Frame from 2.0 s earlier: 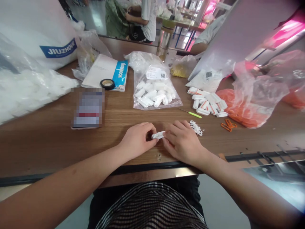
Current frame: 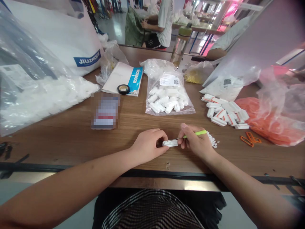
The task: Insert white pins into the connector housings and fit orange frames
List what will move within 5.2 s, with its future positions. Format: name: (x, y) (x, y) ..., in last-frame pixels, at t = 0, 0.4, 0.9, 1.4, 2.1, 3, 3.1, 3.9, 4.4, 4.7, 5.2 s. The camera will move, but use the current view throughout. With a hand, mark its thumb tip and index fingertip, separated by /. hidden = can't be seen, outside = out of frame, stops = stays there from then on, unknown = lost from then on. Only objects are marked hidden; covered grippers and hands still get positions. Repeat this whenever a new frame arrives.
green-handled pick tool: (195, 134) (191, 148) (198, 135) (194, 137) (198, 137) (192, 143) (189, 145) (198, 139) (194, 140) (197, 141) (192, 141)
right hand: (181, 124)/(180, 139) (175, 137)/(182, 152) (183, 125)/(181, 142) (178, 128)/(179, 144) (182, 126)/(181, 143) (176, 133)/(178, 148) (175, 134)/(178, 149) (182, 128)/(181, 144) (179, 130)/(179, 145) (181, 129)/(181, 145) (179, 130)/(180, 146)

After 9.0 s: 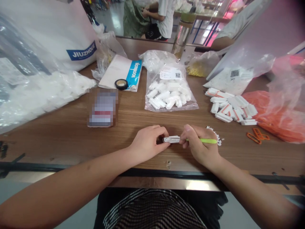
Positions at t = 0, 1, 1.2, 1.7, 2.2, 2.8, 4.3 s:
right hand: (185, 127)/(182, 143) (187, 124)/(184, 141) (186, 125)/(185, 142) (187, 127)/(185, 143) (185, 124)/(184, 141) (190, 123)/(186, 140) (186, 125)/(184, 141)

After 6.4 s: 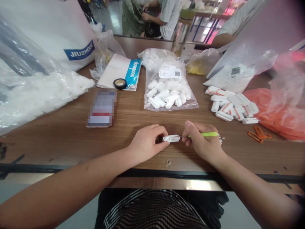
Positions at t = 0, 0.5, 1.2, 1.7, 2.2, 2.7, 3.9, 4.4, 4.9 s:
green-handled pick tool: (203, 135) (206, 133) (207, 133) (203, 135) (204, 136) (205, 136) (209, 137) (211, 136) (207, 136)

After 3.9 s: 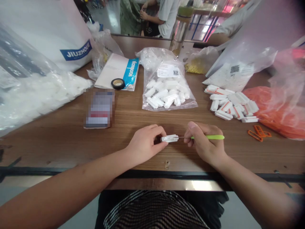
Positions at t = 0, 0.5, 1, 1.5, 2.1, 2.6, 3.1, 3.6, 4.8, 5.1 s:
green-handled pick tool: (207, 137) (209, 136) (205, 136) (200, 136) (203, 136) (205, 134) (202, 135) (204, 134) (209, 134) (205, 133)

